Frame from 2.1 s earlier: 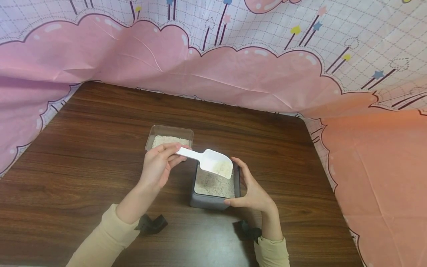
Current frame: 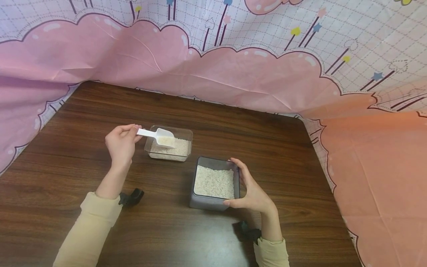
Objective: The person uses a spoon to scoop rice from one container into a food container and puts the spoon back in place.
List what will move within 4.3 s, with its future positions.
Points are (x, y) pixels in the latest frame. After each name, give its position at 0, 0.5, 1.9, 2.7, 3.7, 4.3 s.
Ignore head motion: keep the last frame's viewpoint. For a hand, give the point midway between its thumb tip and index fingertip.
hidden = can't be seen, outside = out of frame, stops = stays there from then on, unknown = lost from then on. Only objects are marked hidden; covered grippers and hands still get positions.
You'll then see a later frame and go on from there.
white plastic scoop: (159, 136) (161, 135) (199, 155) (207, 167) stops
left hand: (142, 126) (158, 126) (186, 135) (208, 154) (199, 152) (188, 150)

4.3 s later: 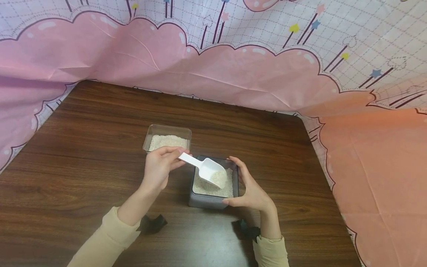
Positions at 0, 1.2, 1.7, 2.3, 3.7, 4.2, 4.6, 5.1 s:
white plastic scoop: (206, 169) (174, 135) (156, 135) (157, 137) (168, 127) (187, 144) (196, 156) (206, 168)
left hand: (187, 150) (148, 128) (134, 129) (139, 126) (143, 113) (164, 123) (180, 132) (198, 144)

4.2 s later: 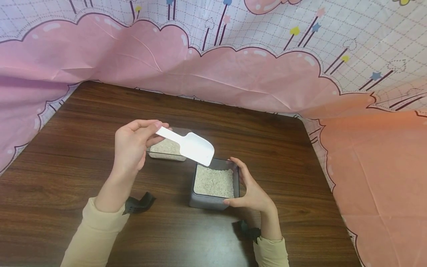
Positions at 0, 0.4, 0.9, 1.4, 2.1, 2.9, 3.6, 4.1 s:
white plastic scoop: (189, 145) (197, 156) (207, 168) (207, 171) (208, 172) (211, 170) (204, 154) (178, 130)
left hand: (166, 124) (182, 132) (200, 144) (202, 151) (197, 153) (190, 152) (179, 140) (154, 123)

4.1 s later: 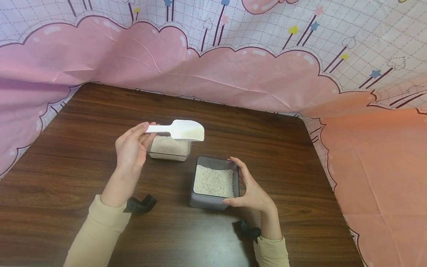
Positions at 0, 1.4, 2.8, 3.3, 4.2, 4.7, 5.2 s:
white plastic scoop: (177, 130) (172, 138) (196, 152) (206, 170) (206, 172) (208, 171) (206, 167)
left hand: (153, 123) (164, 125) (180, 130) (205, 155) (197, 154) (191, 152) (186, 149)

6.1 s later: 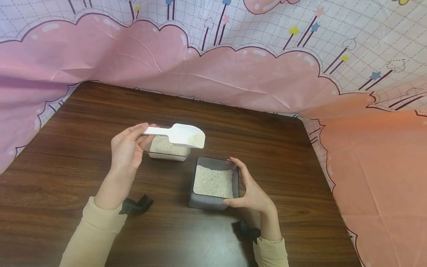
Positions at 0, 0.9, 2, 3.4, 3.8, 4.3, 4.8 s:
white plastic scoop: (177, 134) (157, 135) (171, 131) (210, 166) (209, 170) stops
left hand: (152, 125) (139, 127) (153, 117) (206, 146) (204, 150) (199, 152) (198, 153)

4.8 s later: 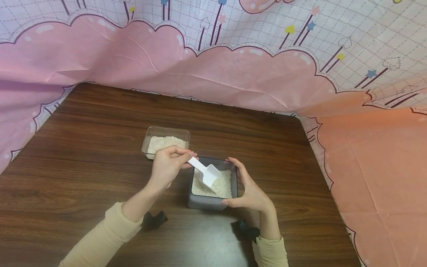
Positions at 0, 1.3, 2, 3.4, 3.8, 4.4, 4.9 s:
white plastic scoop: (207, 172) (203, 163) (169, 131) (155, 136) (157, 128) (185, 143) (201, 156)
left hand: (196, 154) (179, 147) (144, 125) (148, 120) (143, 113) (164, 119) (197, 133)

